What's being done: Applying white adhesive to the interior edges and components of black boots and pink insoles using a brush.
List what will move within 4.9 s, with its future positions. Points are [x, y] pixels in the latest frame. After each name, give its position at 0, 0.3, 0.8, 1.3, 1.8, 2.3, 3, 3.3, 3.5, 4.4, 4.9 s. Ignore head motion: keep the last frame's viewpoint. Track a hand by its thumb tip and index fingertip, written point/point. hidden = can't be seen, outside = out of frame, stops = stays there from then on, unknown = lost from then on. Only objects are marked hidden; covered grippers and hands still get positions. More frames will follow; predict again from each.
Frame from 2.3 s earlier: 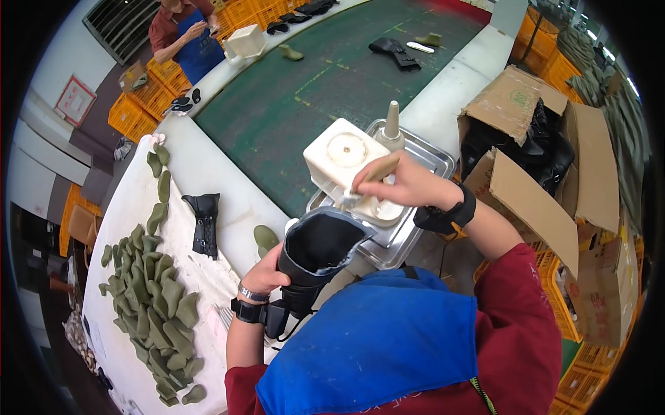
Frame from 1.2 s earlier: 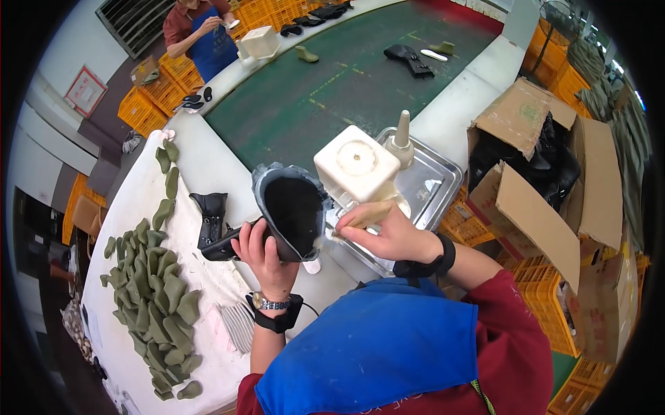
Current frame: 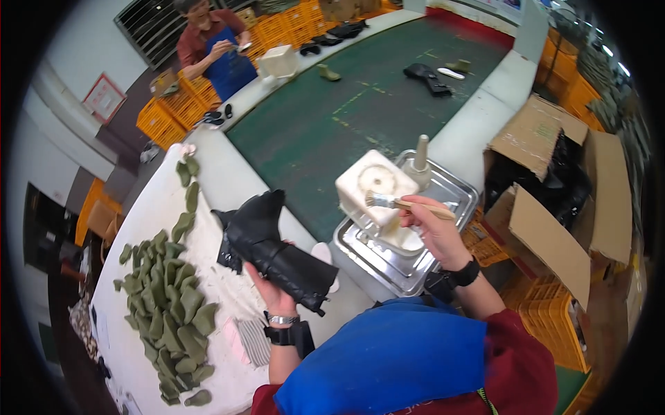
black buckled boot upper: [275, 254] [278, 253] [274, 250] [280, 244] [275, 243] [295, 238] [346, 205] [363, 201] [382, 191] [388, 175] [420, 160]
wooden-handled glue brush: [409, 205] [415, 200] [437, 180] [447, 187] [440, 200] [411, 212] [385, 226] [408, 210] [433, 199] [437, 181] [470, 179]
green shoe last: [298, 274] [298, 274] [298, 274] [298, 274] [298, 274] [298, 274] [298, 274] [298, 274] [298, 274] [298, 274] [285, 180]
left hand: [246, 264]/[279, 240] [244, 265]/[273, 244] [245, 263]/[257, 245] [256, 262]/[278, 242] [258, 256]/[273, 238] [296, 242]/[288, 224] [344, 214]/[322, 200] [316, 227]/[301, 205] [255, 238]/[231, 225] [289, 284]/[274, 263] [300, 195]/[288, 184]
right hand: [418, 208]/[405, 201] [433, 192]/[413, 196] [454, 179]/[435, 175] [456, 185]/[443, 179] [437, 200]/[428, 194] [389, 231]/[394, 205] [363, 256]/[375, 230] [385, 230]/[397, 210] [410, 217]/[422, 196] [424, 191]/[430, 171] [456, 185]/[464, 166]

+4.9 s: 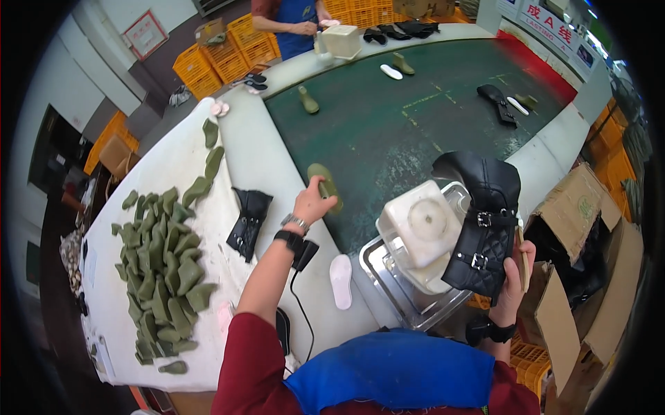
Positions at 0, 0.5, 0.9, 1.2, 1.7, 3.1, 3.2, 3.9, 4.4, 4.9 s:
black buckled boot upper: [483, 221] [499, 233] [492, 237] [500, 244] [505, 243] [328, 204] [330, 201] [340, 183] stops
wooden-handled glue brush: [523, 259] [535, 270] [531, 272] [535, 283] [538, 274] [512, 297] [513, 300] [505, 277] [474, 279] [411, 304]
green shoe last: [324, 186] [360, 178] [376, 180] stops
white glue-coated insole: [341, 281] [341, 281] [343, 280] [343, 271] [339, 180] [364, 170] stops
stack of black-and-pink insoles: [231, 322] [231, 322] [231, 322] [231, 322] [231, 322] [231, 322] [231, 322] [231, 322] [259, 332] [265, 320]
left hand: [333, 201]/[322, 183] [352, 190]/[341, 169] [342, 300]/[323, 269] [342, 291]/[322, 266] [348, 196]/[324, 189] [336, 215]/[320, 205] [334, 213]/[317, 204] [328, 220]/[309, 209] [268, 343]/[230, 331] [283, 341]/[245, 336]
right hand: [508, 261]/[521, 243] [520, 274]/[532, 258] [517, 277]/[528, 260] [522, 283]/[535, 265] [520, 282]/[536, 266] [487, 302]/[504, 291] [488, 303]/[505, 292] [483, 284]/[495, 274] [464, 280]/[462, 270] [400, 308]/[395, 299]

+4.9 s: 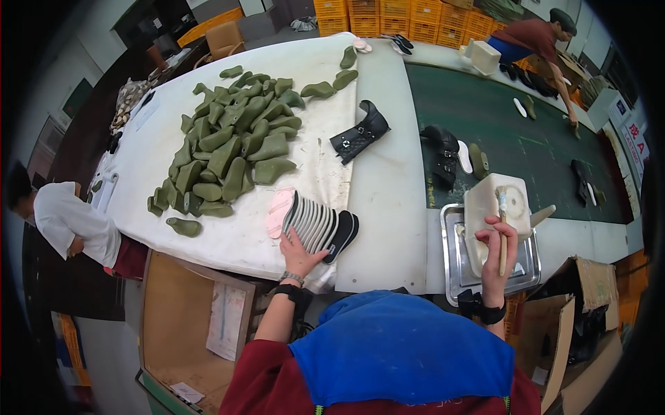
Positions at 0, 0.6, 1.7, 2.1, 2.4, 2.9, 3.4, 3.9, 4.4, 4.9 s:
wooden-handled glue brush: [503, 233] [472, 239] [479, 255] [482, 265] [498, 267] [529, 270] [527, 261] [530, 264] [505, 266] [496, 262]
pink insole: [279, 212] [273, 209] hidden hidden hidden hidden [420, 207] [437, 204] [442, 208] [435, 209]
stack of black-and-pink insoles: [317, 225] [306, 228] [324, 224] [344, 224] [346, 221] [331, 218] [364, 217] stops
left hand: [322, 254]/[289, 230] [274, 215]/[256, 198] [306, 233]/[291, 221] [329, 237]/[314, 225] [329, 232]/[317, 223] [332, 224]/[316, 210] [419, 198]/[428, 206] [435, 196]/[447, 207] [441, 196]/[458, 209] [430, 197]/[446, 208]
right hand: [493, 234]/[493, 224] [462, 233]/[464, 225] [472, 246]/[473, 241] [476, 255]/[478, 250] [493, 261]/[496, 249] [524, 268]/[532, 254] [525, 259]/[523, 253] [533, 259]/[526, 258] [508, 263]/[506, 265] [494, 262]/[495, 267]

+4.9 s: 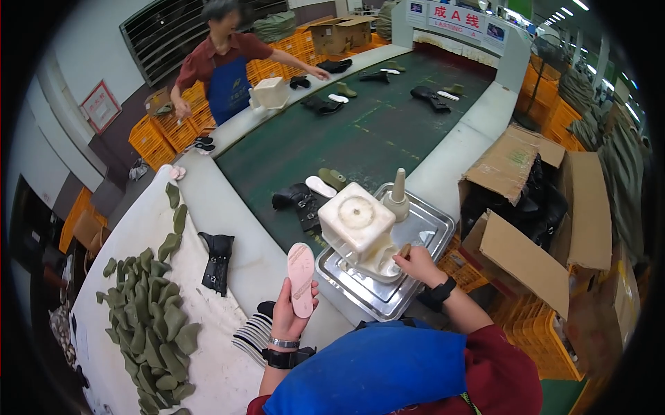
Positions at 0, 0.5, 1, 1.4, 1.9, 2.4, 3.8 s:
wooden-handled glue brush: [397, 256] [407, 254] [418, 245] [423, 248] [434, 223] [381, 229] [352, 275]
pink insole: [301, 279] [310, 273] [308, 275] [307, 277] [311, 263] [336, 263] [335, 264]
right hand: [394, 259]/[401, 259] [404, 256]/[409, 257] [416, 240]/[417, 243] [414, 251]/[419, 252] [438, 218]/[429, 224] [367, 233]/[365, 233] [340, 279]/[344, 277]

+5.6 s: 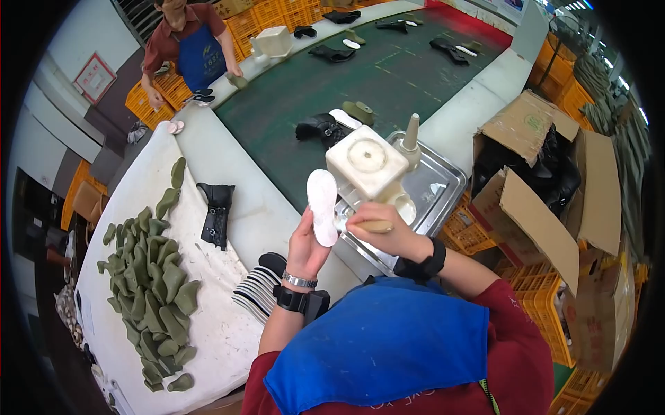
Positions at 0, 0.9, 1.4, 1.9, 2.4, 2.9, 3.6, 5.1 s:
wooden-handled glue brush: [364, 224] [351, 229] [351, 207] [350, 234] [414, 196] [398, 197] [398, 197] hidden
green shoe last: [359, 112] [359, 112] [359, 112] [359, 112] [359, 112] [359, 112] [359, 112] [436, 70]
pink insole: [323, 207] [315, 204] [314, 204] [310, 204] [297, 215] [287, 224] [287, 231] hidden
left hand: [307, 210]/[321, 196] [302, 210]/[311, 194] [301, 211]/[312, 194] [295, 212]/[306, 195] [284, 222]/[297, 207] [274, 230]/[286, 217] [275, 237]/[287, 222] [296, 286]/[296, 272]
right hand: [352, 230]/[352, 226] [344, 234]/[344, 232] [337, 216]/[341, 213] [338, 240]/[340, 235] [406, 200]/[413, 201] [413, 204]/[415, 195] [468, 24]/[480, 23] [426, 84]/[424, 81]

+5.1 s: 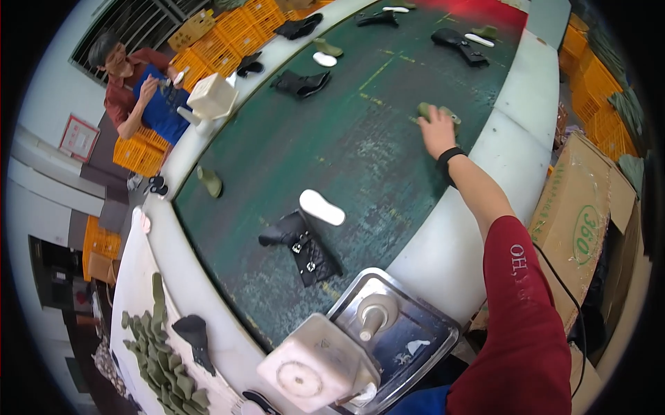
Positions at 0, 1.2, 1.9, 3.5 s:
black buckled boot upper: [301, 246] [298, 249] [376, 134] [205, 400]
right hand: [426, 136]/[422, 129] [345, 264]/[312, 258] [409, 151]/[402, 139] [199, 389]/[199, 384]

